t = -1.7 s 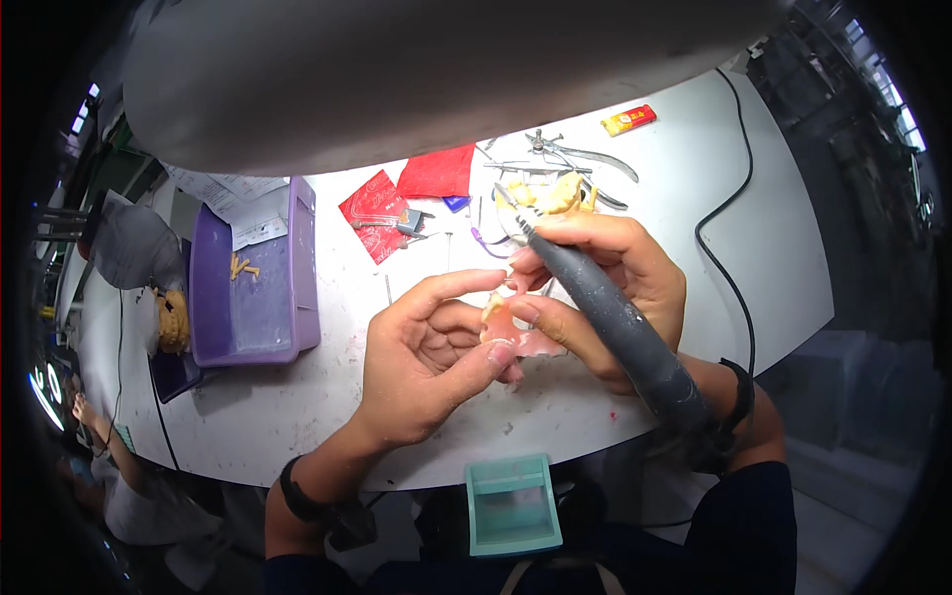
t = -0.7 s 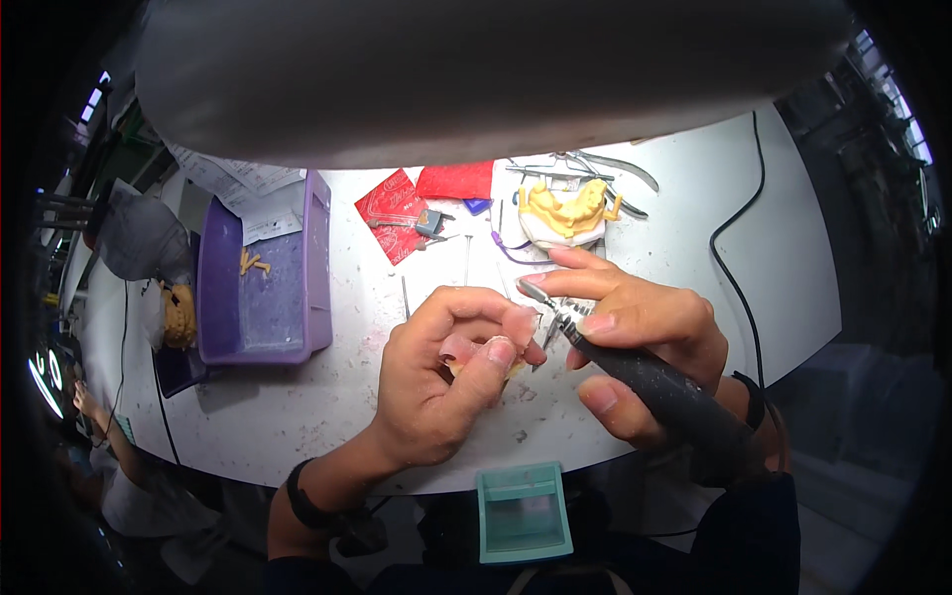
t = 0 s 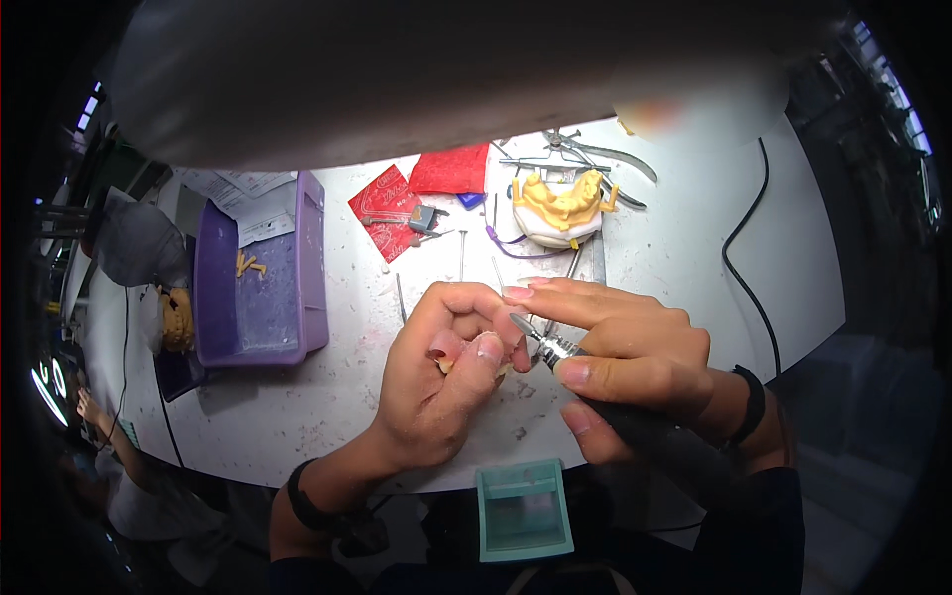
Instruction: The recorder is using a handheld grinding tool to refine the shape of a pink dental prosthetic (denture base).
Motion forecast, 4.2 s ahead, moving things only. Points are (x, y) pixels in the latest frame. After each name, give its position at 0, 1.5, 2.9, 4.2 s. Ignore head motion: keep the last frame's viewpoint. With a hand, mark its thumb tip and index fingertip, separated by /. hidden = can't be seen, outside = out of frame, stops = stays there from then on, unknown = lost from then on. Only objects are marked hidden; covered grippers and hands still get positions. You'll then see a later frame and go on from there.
pink partial denture: (498, 342) (498, 341) (481, 339) (473, 341)
black handheld rotary grinder: (647, 424) (647, 429) (642, 435) (610, 433)
left hand: (493, 349)/(507, 309) (489, 341)/(500, 304) (477, 325)/(498, 300) (463, 326)/(457, 305)
right hand: (566, 400)/(570, 373) (563, 396)/(563, 375) (558, 392)/(562, 369) (536, 393)/(526, 378)

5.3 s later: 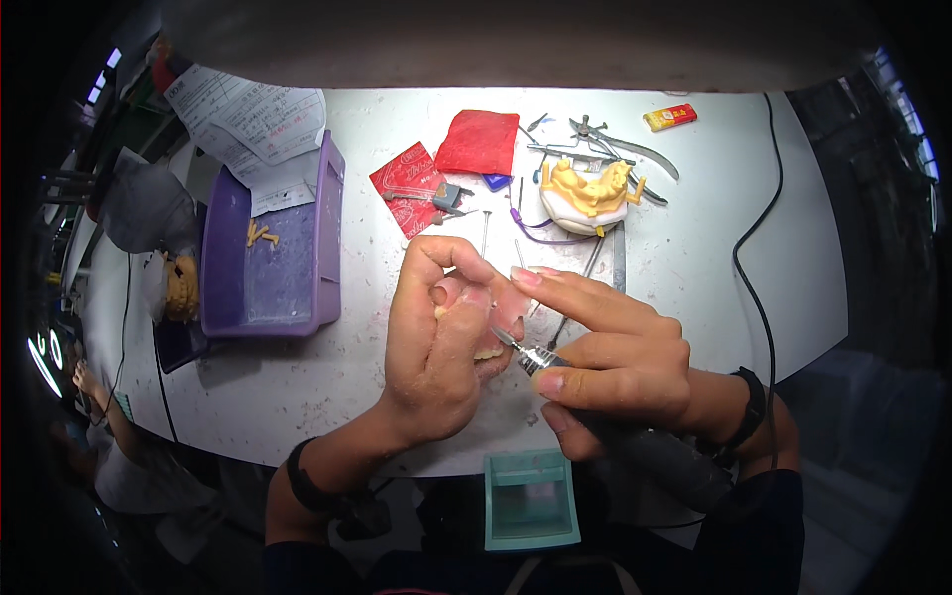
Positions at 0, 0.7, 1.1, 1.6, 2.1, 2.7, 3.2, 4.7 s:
pink partial denture: (492, 315) (491, 320) (496, 318) (499, 325) (500, 328) (492, 319) (498, 316) (485, 280)
black handheld rotary grinder: (625, 434) (633, 445) (620, 447) (625, 435) (643, 420) (624, 423) (615, 445) (641, 353)
left hand: (481, 293)/(480, 269) (481, 298)/(483, 273) (481, 298)/(482, 278) (482, 305)/(480, 284) (479, 311)/(480, 287) (473, 289)/(478, 266) (473, 302)/(474, 277) (485, 281)/(500, 245)
right hand: (547, 386)/(544, 374) (549, 396)/(551, 386) (549, 386)/(547, 381) (552, 383)/(550, 376) (557, 384)/(561, 373) (546, 385)/(544, 373) (542, 390)/(539, 383) (547, 356)/(583, 282)

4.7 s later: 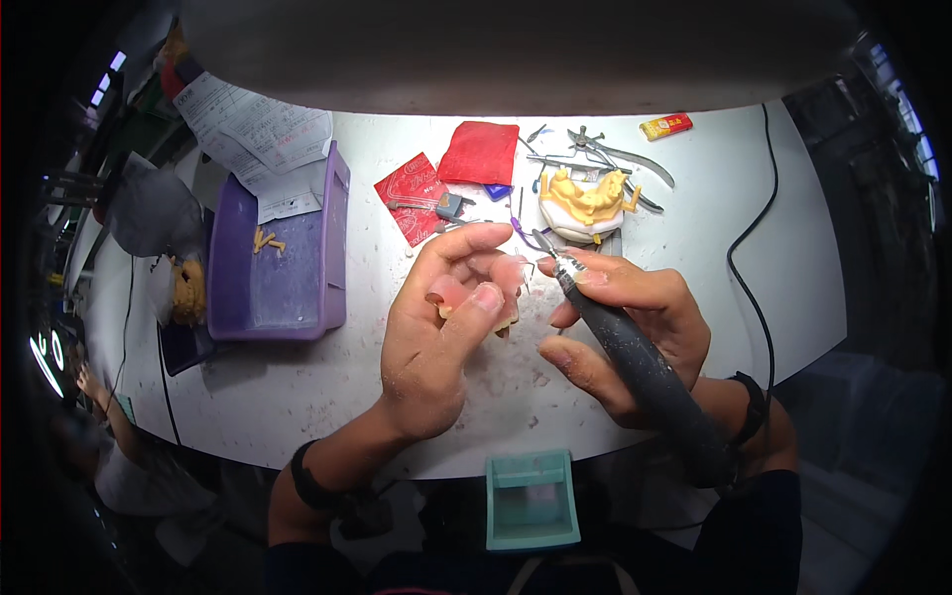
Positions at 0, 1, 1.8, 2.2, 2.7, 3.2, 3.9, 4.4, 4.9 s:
pink partial denture: (486, 286) (523, 331) (526, 334) (525, 331) (542, 335) (520, 329) stops
black handheld rotary grinder: (635, 354) (661, 425) (666, 438) (665, 442) (688, 412) (666, 392) (681, 374) stops
left hand: (487, 286)/(501, 252) (519, 343)/(480, 325) (524, 339)/(481, 322) (527, 338)/(484, 321) (517, 356)/(526, 368) (520, 334)/(503, 325) (519, 332)/(496, 319) (517, 336)/(511, 329) (515, 336)/(512, 330)
right hand: (546, 358)/(579, 287) (583, 390)/(600, 366) (579, 390)/(599, 372) (581, 390)/(601, 374) (606, 412)/(650, 348) (601, 396)/(616, 339) (602, 374)/(602, 329) (605, 373)/(597, 328) (619, 379)/(607, 327)

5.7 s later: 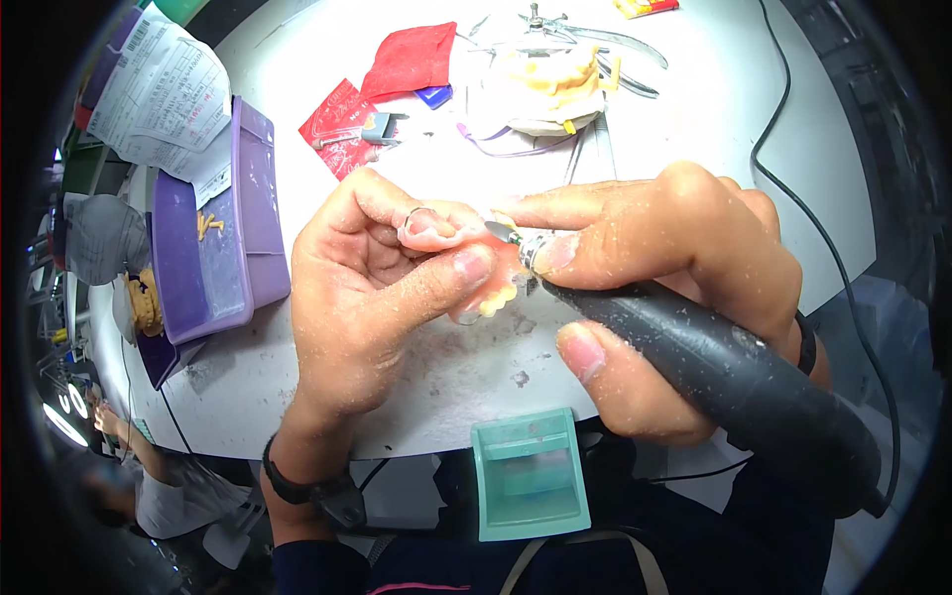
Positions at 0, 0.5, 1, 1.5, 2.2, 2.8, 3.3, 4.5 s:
black handheld rotary grinder: (699, 357) (687, 387) (715, 345) (661, 406) (704, 350) (712, 341) (654, 420) (668, 401)
left hand: (477, 261)/(422, 226) (487, 261)/(427, 248) (489, 264)/(430, 251) (485, 262)/(423, 256) (486, 254)/(427, 251) (481, 255)/(432, 257) stops
right hand: (584, 302)/(589, 273) (584, 315)/(579, 281) (579, 318)/(588, 271) (556, 334)/(566, 301) (557, 318)/(564, 273) (561, 312)/(570, 275) (539, 347)/(539, 317) (540, 340)/(539, 293)

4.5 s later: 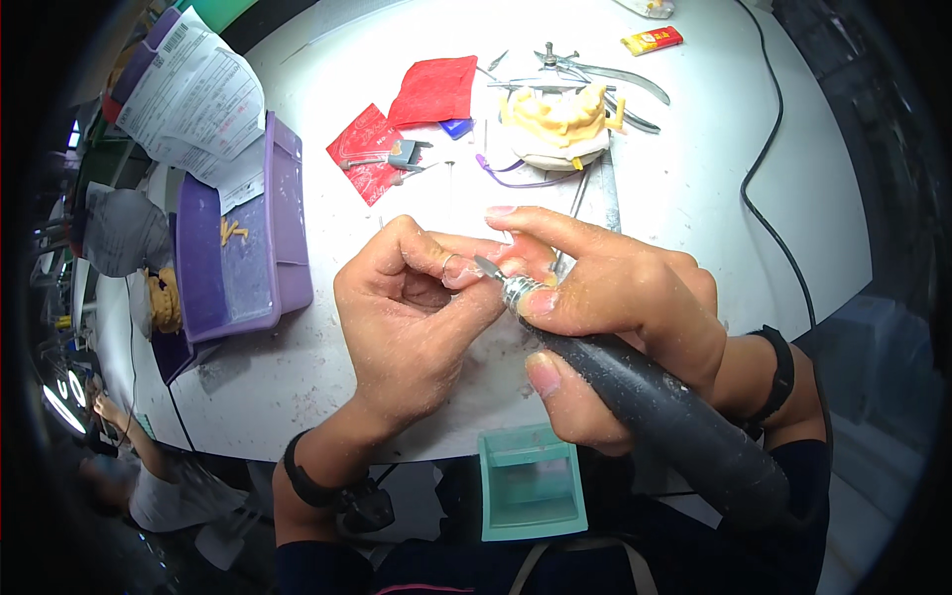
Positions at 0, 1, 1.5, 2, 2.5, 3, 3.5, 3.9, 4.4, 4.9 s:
pink partial denture: (503, 263) (516, 283) (510, 242) (496, 196) (448, 220) (497, 260) (484, 272) (480, 267) (487, 263) (499, 262)
black handheld rotary grinder: (654, 402) (695, 278) (682, 217) (674, 119) (787, 139) (721, 309) (701, 322) (685, 334) (696, 329) (635, 404)
left hand: (491, 285)/(452, 278) (515, 270)/(479, 267) (506, 244)/(479, 234) (497, 216)/(471, 219) (443, 209)/(401, 211) (497, 259)/(450, 260) (492, 273)/(456, 279) (494, 274)/(457, 276) (499, 270)/(457, 275) (477, 280)/(454, 275)
right hand: (545, 350)/(546, 309) (574, 277)/(550, 218) (649, 211)/(574, 133) (710, 105)/(638, 84) (697, 66)/(642, 72) (609, 320)/(603, 235) (569, 336)/(548, 278) (554, 333)/(538, 275) (548, 320)/(545, 270) (539, 351)/(547, 314)

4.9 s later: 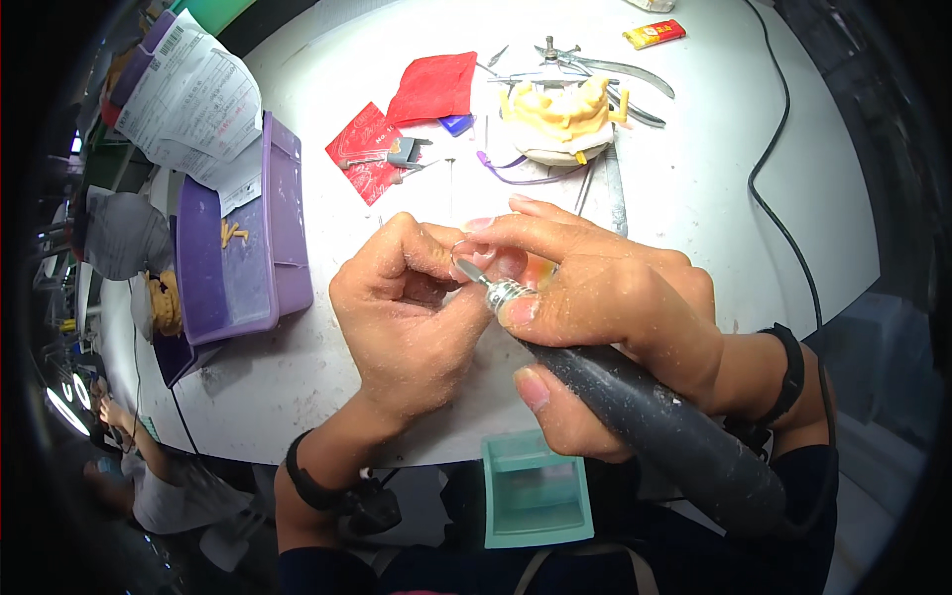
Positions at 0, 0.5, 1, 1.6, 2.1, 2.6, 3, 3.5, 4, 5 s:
pink partial denture: (500, 263) (498, 265) (494, 285) (502, 292) (500, 264) (485, 314) (487, 318) (492, 332) (499, 322) (501, 251)
black handheld rotary grinder: (643, 412) (647, 415) (683, 377) (713, 297) (671, 298) (685, 409) (671, 427) (690, 449) (685, 443) (765, 240)
left hand: (477, 282)/(452, 277) (479, 285)/(460, 282) (495, 292)/(458, 292) (508, 285)/(473, 290) (484, 255)/(475, 228) (470, 289)/(505, 277) (473, 293)/(505, 277) (477, 314)/(510, 295) (482, 305)/(514, 286) (479, 261)/(501, 228)
right hand: (541, 357)/(549, 318) (534, 370)/(531, 323) (572, 366)/(568, 286) (577, 333)/(559, 264) (549, 268)/(562, 171) (576, 392)/(572, 336) (575, 385)/(570, 341) (579, 398)/(577, 374) (571, 384)/(566, 356) (630, 255)/(599, 206)

